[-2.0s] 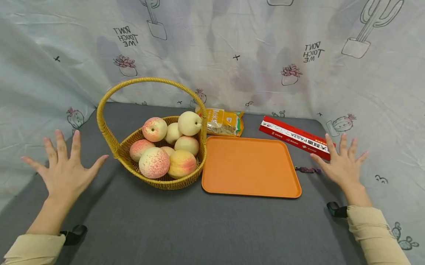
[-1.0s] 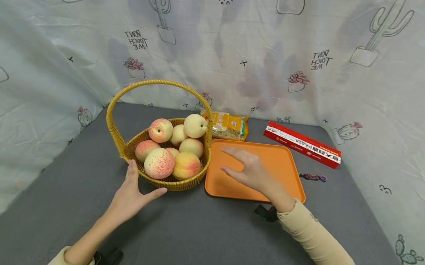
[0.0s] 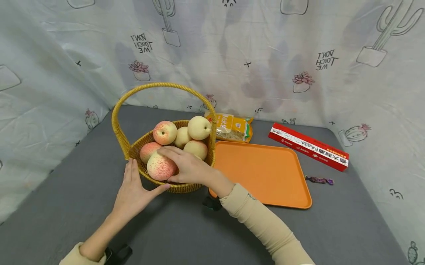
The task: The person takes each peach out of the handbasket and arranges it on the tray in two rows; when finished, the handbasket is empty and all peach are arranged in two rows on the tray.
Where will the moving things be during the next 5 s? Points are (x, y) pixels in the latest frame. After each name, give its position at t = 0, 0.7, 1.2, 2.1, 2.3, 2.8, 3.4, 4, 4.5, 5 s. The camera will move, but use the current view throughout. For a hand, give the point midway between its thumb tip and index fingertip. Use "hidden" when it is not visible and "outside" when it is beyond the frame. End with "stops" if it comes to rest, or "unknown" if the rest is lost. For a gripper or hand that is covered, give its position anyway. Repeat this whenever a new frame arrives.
pink speckled peach: (161, 166) (171, 155) (193, 148) (223, 153) (233, 149) (234, 143) (225, 143) stops
right hand: (159, 167) (170, 157) (193, 149) (224, 155) (233, 151) (233, 143) (222, 143) (223, 139) (224, 142) (220, 144)

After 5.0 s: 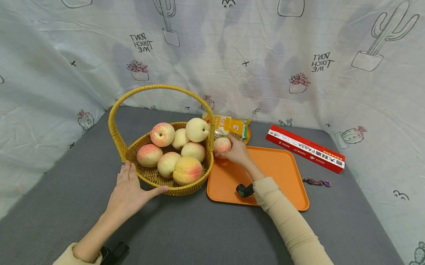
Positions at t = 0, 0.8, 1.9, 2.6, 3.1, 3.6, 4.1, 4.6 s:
yellow-orange peach: (188, 170) (188, 170) (186, 170) (187, 168) (194, 155) (211, 147) (235, 141) (249, 146)
right hand: (218, 145) (209, 146) (184, 169) (183, 167) (191, 155) (210, 146) (236, 140) (248, 144)

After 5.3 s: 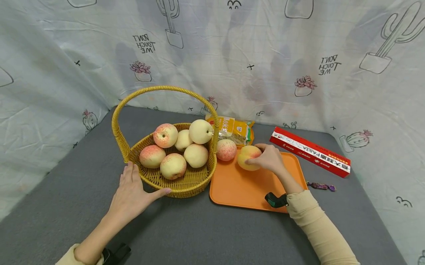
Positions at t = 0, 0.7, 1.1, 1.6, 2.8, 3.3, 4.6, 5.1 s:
pink speckled peach: (201, 131) (201, 131) (201, 131) (201, 131) (199, 132) (193, 138) (214, 139) (242, 143)
right hand: (248, 154) (244, 152) (248, 152) (239, 141) (193, 129) (188, 138) (214, 140) (243, 144)

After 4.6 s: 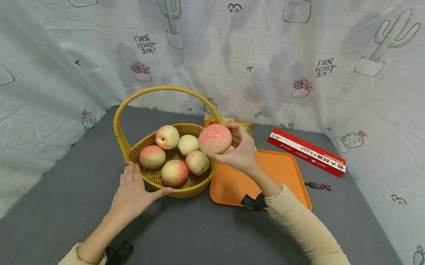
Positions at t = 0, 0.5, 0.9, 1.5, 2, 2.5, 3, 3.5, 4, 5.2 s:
pink speckled peach: (215, 140) (242, 144) (259, 145) (271, 144) (270, 150) (267, 155) (268, 153) stops
right hand: (216, 141) (244, 145) (260, 147) (273, 146) (271, 150) (265, 152) (266, 150) (265, 149) (265, 149) (197, 151)

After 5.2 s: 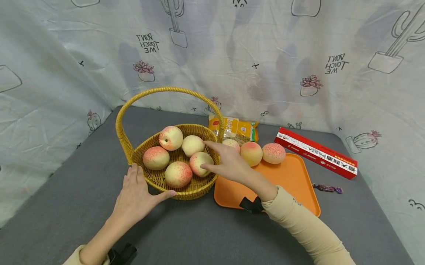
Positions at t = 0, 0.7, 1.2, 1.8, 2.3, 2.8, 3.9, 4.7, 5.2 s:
pink speckled peach: (201, 164) (200, 165) (201, 172) (198, 167) (199, 162) (206, 154) (230, 156) (266, 153) (282, 152)
right hand: (200, 153) (192, 168) (195, 176) (192, 167) (193, 161) (202, 153) (229, 153) (267, 149) (285, 147)

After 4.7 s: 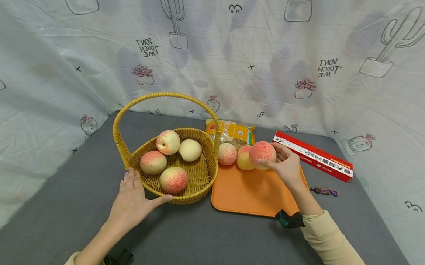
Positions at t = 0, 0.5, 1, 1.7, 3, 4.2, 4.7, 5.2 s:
pink speckled peach: (262, 155) (278, 155) (299, 152) (292, 161) stops
pink speckled peach: (174, 180) (174, 180) (174, 180) (174, 180) (174, 180) (175, 174) (175, 169) (188, 173)
right hand: (263, 152) (281, 150) (303, 147) (294, 159) (233, 170) (173, 175) (174, 169) (189, 174)

